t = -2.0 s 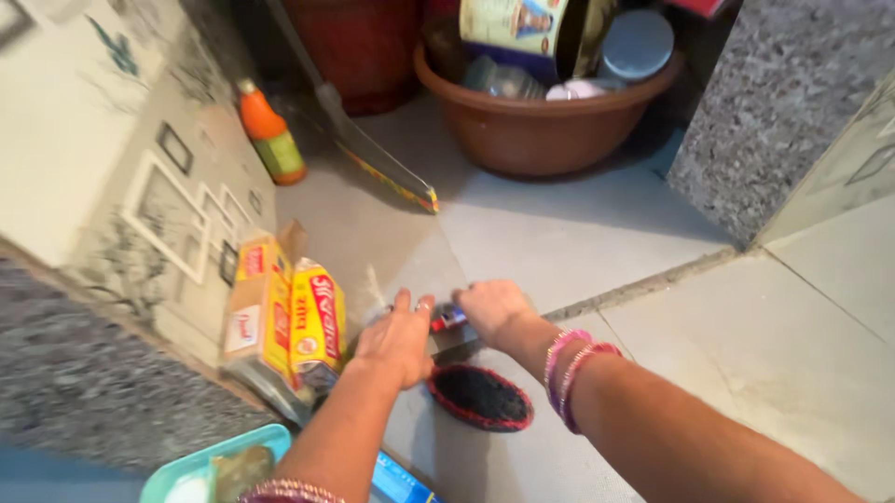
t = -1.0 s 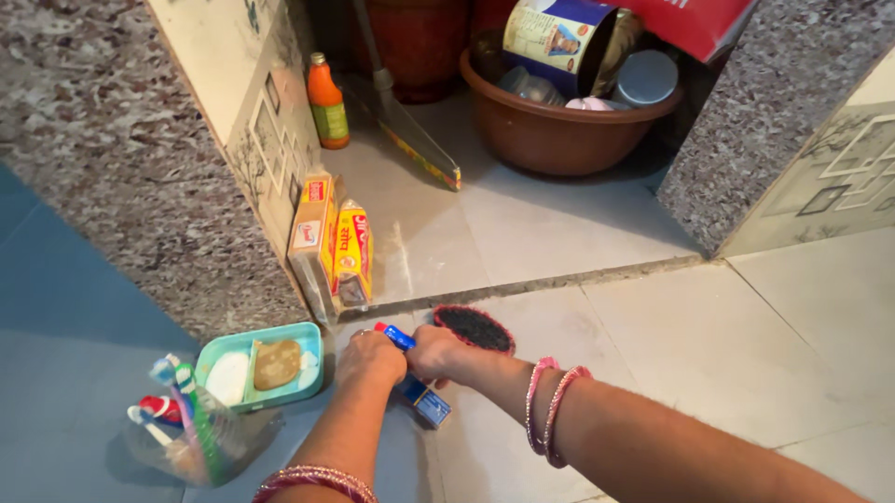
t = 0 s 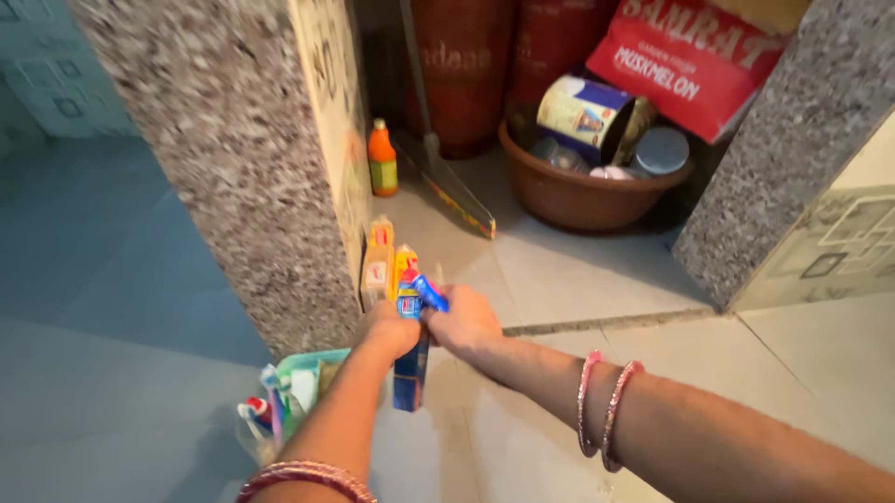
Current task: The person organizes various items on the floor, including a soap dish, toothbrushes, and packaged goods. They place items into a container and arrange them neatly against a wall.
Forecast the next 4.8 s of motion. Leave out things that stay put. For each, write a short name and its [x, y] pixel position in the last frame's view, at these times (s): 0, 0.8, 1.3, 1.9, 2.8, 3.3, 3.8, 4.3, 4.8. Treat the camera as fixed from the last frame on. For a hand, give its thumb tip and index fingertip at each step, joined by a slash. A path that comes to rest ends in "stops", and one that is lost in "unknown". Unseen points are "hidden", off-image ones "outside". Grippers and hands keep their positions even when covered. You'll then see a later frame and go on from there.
blue toothpaste tube with red cap: [432, 296] [472, 297] [475, 288] [492, 297] [507, 281] [496, 299] [496, 302] [489, 309] [476, 307]
blue and red toothpaste carton: [410, 352] [403, 361] [412, 368] [366, 382] [351, 381] [373, 392] [449, 378] [389, 380] [454, 366]
left hand: [417, 324]/[398, 319] [377, 380]/[399, 333] [394, 371]/[412, 355] [449, 358]/[434, 352] [446, 349]/[420, 349] [457, 353]/[436, 354] [462, 356]/[438, 352] [466, 393]/[446, 332] [460, 377]/[439, 326]
right hand: [423, 315]/[427, 311] [453, 274]/[461, 304] [461, 271]/[468, 290] [479, 281]/[487, 300] [495, 271]/[502, 283] [489, 299]/[486, 294] [491, 298]/[490, 297] [477, 308]/[480, 308] [465, 313]/[466, 307]

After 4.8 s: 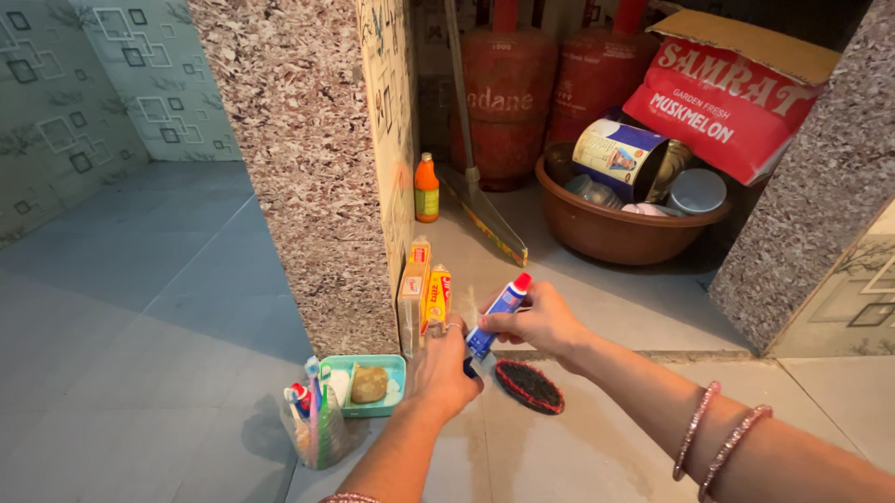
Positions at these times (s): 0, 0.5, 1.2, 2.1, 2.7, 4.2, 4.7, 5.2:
blue toothpaste tube with red cap: [495, 317] [474, 328] hidden hidden hidden hidden hidden hidden
blue and red toothpaste carton: [470, 367] [455, 356] [450, 407] [467, 403] [471, 391] [466, 379] [467, 342] [462, 405]
left hand: [476, 383]/[461, 334] [465, 360]/[449, 332] [477, 360]/[451, 321] [497, 377]/[451, 301] [495, 348]/[454, 310] [495, 345]/[478, 320] [474, 358]/[461, 315] [485, 362]/[468, 316]
right hand: [484, 321]/[486, 317] [471, 304]/[482, 302] [492, 354]/[463, 347] [471, 351]/[468, 344] [485, 328]/[484, 328] [496, 329]/[500, 323] [484, 332]/[482, 318] [496, 337]/[483, 336]

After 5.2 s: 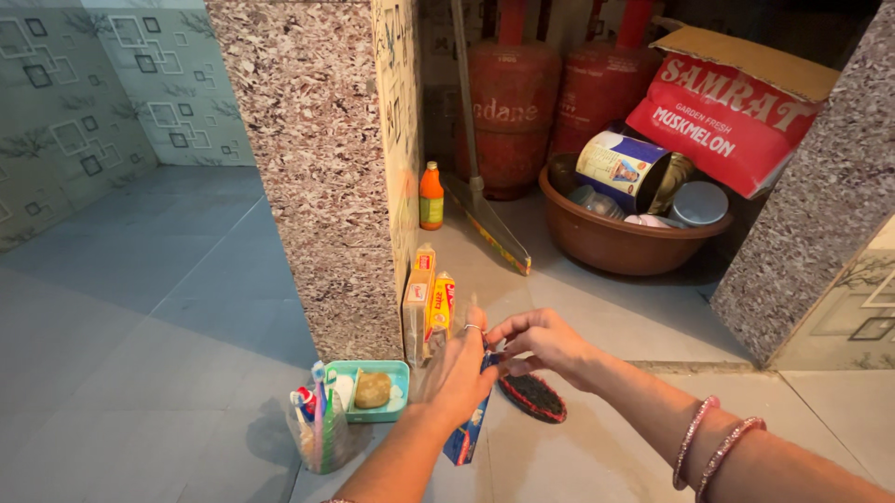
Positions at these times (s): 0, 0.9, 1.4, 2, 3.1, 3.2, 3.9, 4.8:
blue and red toothpaste carton: [473, 412] [481, 416] [482, 413] [477, 401] [467, 403] [467, 402] [473, 391] [483, 350]

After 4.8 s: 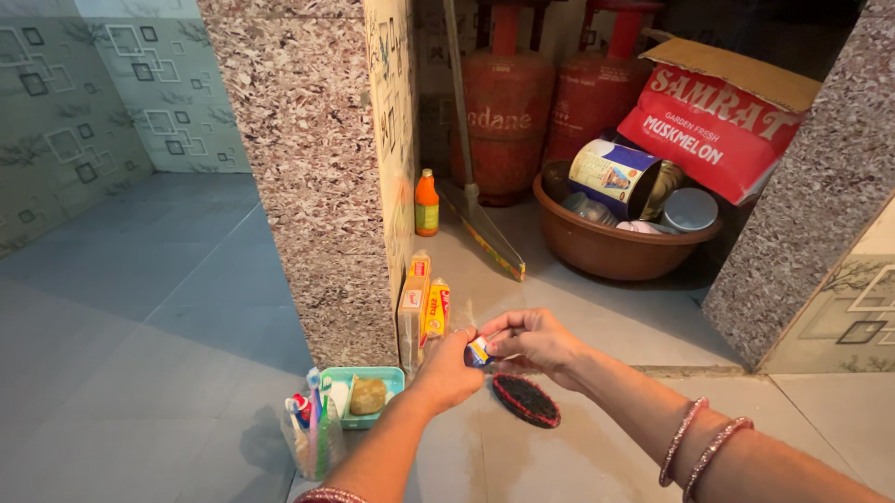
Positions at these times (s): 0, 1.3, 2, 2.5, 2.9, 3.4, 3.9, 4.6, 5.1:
blue and red toothpaste carton: [477, 355] [465, 312] [464, 302] [453, 330] [462, 353] [461, 358] [457, 367] stops
left hand: [481, 367]/[477, 340] [472, 289]/[476, 294] [459, 314]/[461, 305] [445, 319]/[447, 316] [459, 323]/[456, 310] [459, 327]/[454, 320] [458, 331]/[450, 320] [458, 323]/[442, 319] [457, 339]/[448, 315]
right hand: [494, 348]/[484, 337] [484, 290]/[472, 302] [479, 314]/[468, 295] [464, 345]/[463, 328] [468, 342]/[464, 335] [471, 351]/[462, 338] [462, 347]/[455, 343] stops

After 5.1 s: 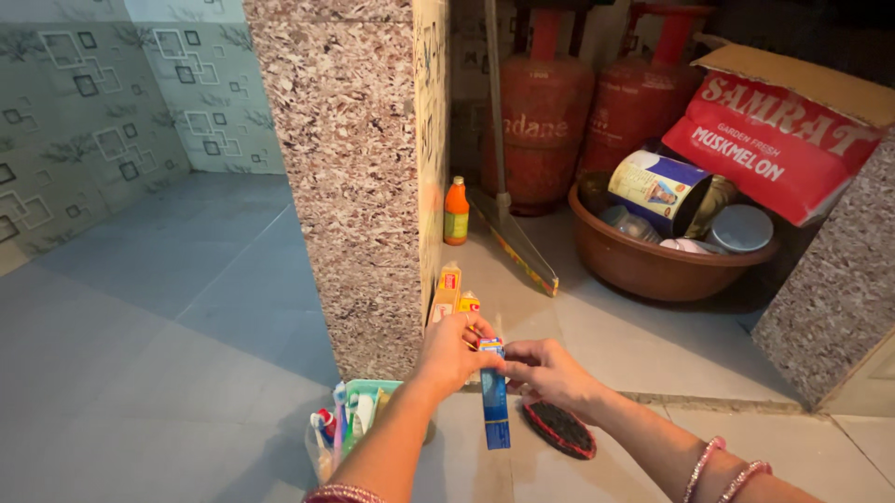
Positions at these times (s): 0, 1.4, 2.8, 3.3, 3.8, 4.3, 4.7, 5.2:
blue and red toothpaste carton: [494, 391] [503, 368] [475, 324] [471, 315] [472, 316] [473, 313] [471, 311] [468, 319]
left hand: [497, 365]/[488, 339] [480, 339]/[468, 334] [467, 352]/[469, 302] [461, 354]/[470, 312] [465, 358]/[469, 310] [463, 360]/[470, 332] [465, 353]/[468, 333] [465, 367]/[476, 321]
right hand: [499, 368]/[490, 369] [522, 374]/[513, 375] [476, 361]/[483, 334] [470, 350]/[479, 326] [477, 356]/[480, 326] [477, 353]/[480, 323] [477, 363]/[476, 324] [477, 367]/[485, 322]

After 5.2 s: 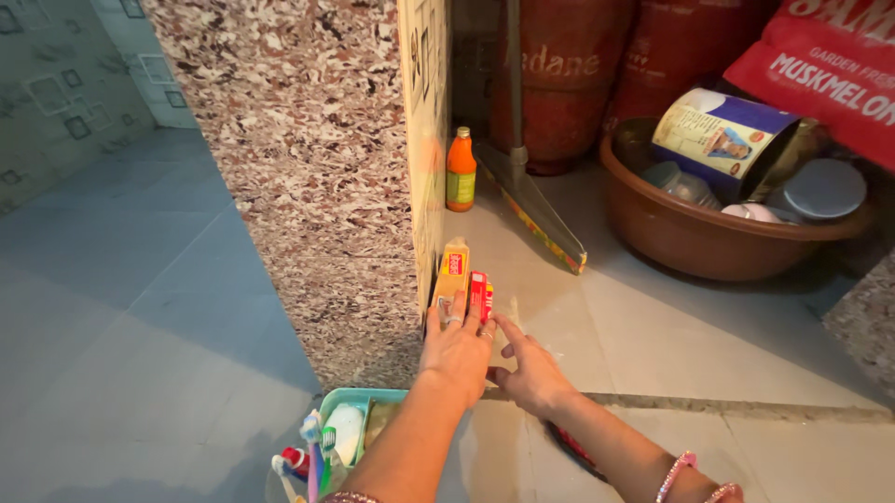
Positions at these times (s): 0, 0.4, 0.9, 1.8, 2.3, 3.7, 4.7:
oval red and black scrub brush: [576, 450] [576, 450] [576, 450] [576, 450] [576, 450] [572, 461] [479, 437]
left hand: [473, 377]/[486, 317] [486, 394]/[512, 332] [544, 448]/[583, 374] outside/[579, 435] [581, 491]/[569, 427] [553, 459]/[551, 460] [452, 424]/[449, 427]
right hand: [488, 375]/[498, 316] [531, 411]/[526, 332] [597, 430]/[575, 357] [687, 499]/[617, 436] [659, 491]/[621, 429] [585, 466]/[588, 469] [490, 442]/[493, 454]

